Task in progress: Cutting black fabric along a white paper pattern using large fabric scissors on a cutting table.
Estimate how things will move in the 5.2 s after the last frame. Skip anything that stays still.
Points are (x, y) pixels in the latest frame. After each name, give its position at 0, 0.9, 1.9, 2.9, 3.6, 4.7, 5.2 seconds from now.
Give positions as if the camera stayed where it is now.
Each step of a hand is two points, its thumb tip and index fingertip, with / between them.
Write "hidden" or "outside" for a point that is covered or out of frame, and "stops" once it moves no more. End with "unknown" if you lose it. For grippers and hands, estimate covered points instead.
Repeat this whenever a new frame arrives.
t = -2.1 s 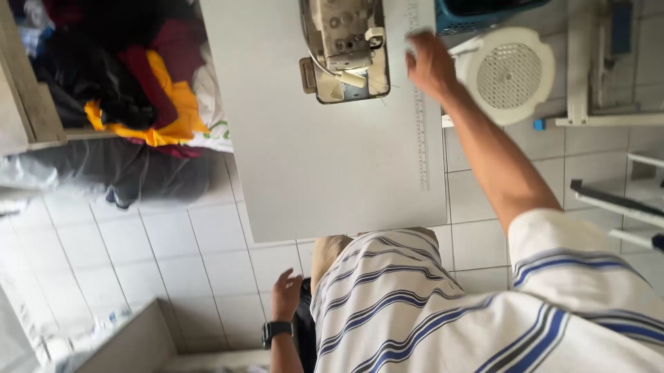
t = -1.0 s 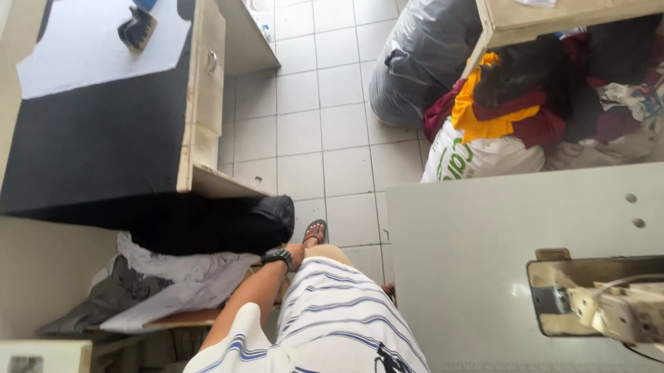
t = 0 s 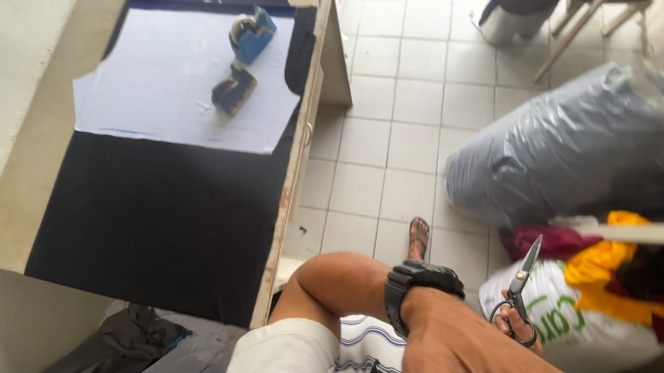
large black fabric scissors: (520, 282) (433, 32) (334, 14) (314, 16) (303, 13) (284, 13) (275, 11)
right hand: (515, 357)/(511, 336) (440, 55)/(436, 56) (349, 2)/(357, 15) (322, 12)/(334, 19) (311, 12)/(324, 15) (287, 13)/(302, 17) (277, 12)/(292, 14)

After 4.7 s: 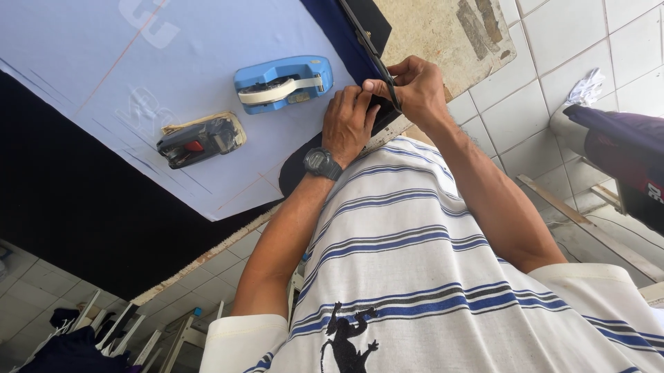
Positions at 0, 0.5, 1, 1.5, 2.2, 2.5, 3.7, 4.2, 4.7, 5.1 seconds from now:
large black fabric scissors: (371, 50) (363, 33) (346, 2) outside outside outside outside outside outside outside
left hand: (375, 103)/(370, 90) (375, 105)/(372, 87) (376, 105)/(373, 86) (380, 107)/(377, 87) (393, 73)/(394, 40) (410, 50)/outside outside outside outside outside
right hand: (366, 83)/(389, 77) (356, 65)/(382, 59) (335, 31)/(364, 27) (317, 2)/(350, 1) outside outside outside unknown

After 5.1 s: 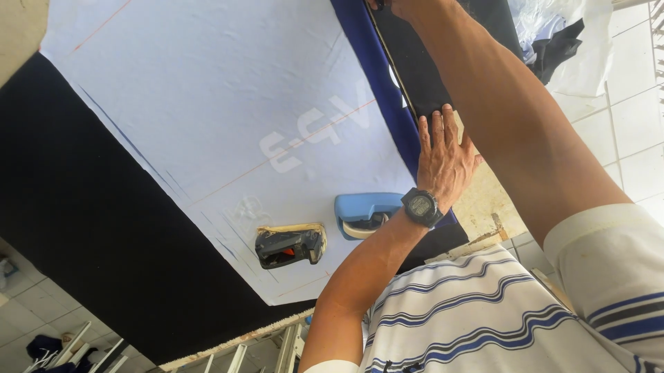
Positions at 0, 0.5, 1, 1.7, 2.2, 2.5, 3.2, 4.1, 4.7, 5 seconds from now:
large black fabric scissors: (380, 4) outside outside (629, 223) (653, 226) (613, 205) (478, 266) (525, 177) (502, 189) (488, 194)
large black fabric offcut: (417, 67) (417, 67) (436, 54) (524, 66) (546, 106) (546, 106) hidden hidden hidden hidden
left hand: (481, 155)/(467, 127) (484, 153)/(469, 121) (476, 149)/(470, 108) (576, 101)/(581, 89) (559, 192)/(559, 187) (489, 249)/(487, 245) (362, 295)/(362, 287) (466, 231)/(457, 224) stops

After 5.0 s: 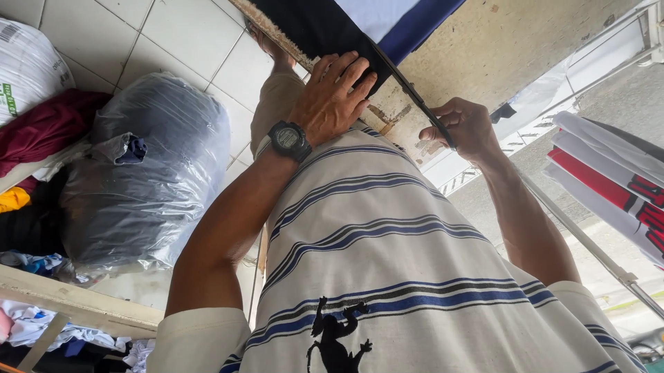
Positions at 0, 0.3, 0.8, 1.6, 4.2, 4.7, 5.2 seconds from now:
large black fabric scissors: (412, 93) (404, 79) (391, 60) (357, 23) (347, 24) (342, 53) (356, 27)
left hand: (367, 96)/(374, 73) (369, 97)/(375, 74) (367, 95)/(375, 74) (368, 95)/(374, 67) outside unknown
right hand: (422, 133)/(431, 117) (414, 118)/(424, 104) (403, 100)/(415, 87) (368, 64)/(386, 50) (356, 69)/(375, 51) (352, 98)/(372, 72) (365, 73)/(381, 59)

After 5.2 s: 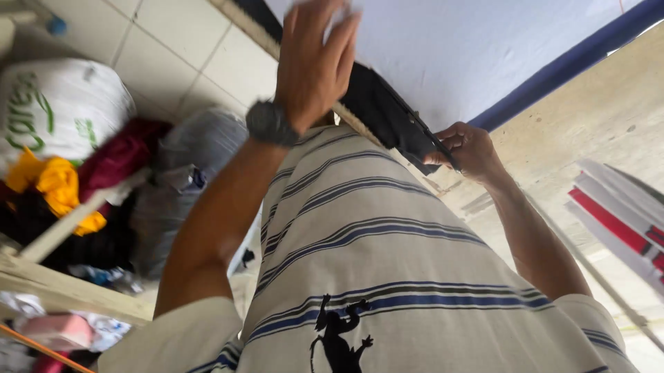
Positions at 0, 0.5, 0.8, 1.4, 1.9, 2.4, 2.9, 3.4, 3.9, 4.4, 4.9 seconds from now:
large black fabric scissors: (417, 120) (427, 107) (423, 96) (430, 79) (426, 59) (406, 40) (388, 28) (381, 29) (572, 145) (450, 255) (476, 254)
small curved black fabric offcut: (384, 114) (384, 114) (384, 114) (384, 114) (384, 114) (384, 114) (384, 114) (376, 112) (436, 97) (447, 207) hidden
right hand: (424, 159)/(435, 145) (441, 146)/(450, 128) (442, 137)/(450, 117) (457, 116)/(463, 96) (462, 94)/(464, 67) (451, 64)/(449, 35) (439, 44)/(430, 8) (439, 34)/(421, 13) (561, 211)/(547, 189) (437, 274)/(427, 262) (463, 268)/(460, 256)

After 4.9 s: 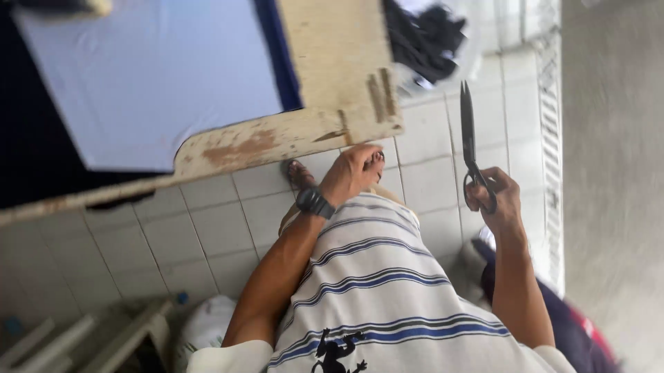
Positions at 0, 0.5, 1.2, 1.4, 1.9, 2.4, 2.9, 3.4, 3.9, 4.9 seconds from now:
large black fabric scissors: (470, 161) (247, 144) (116, 147) (130, 162) (136, 235) (129, 215) (127, 207) (122, 202) (109, 182) (80, 141)
left hand: (380, 162)/(381, 145) (225, 238)/(222, 229) (95, 182)/(90, 163) (83, 172)/(89, 158) (68, 172)/(81, 167) (80, 177)/(94, 174) (75, 178)/(91, 175) (75, 179)/(92, 176) (74, 179)/(89, 176) (78, 186)/(89, 175)
right hand: (469, 186)/(471, 178) (261, 180)/(277, 153) (130, 188)/(144, 163) (131, 206)/(154, 182) (118, 266)/(145, 260) (107, 239)/(140, 236) (107, 236)/(140, 234) (102, 224)/(135, 225) (90, 209)/(124, 210) (61, 160)/(95, 164)

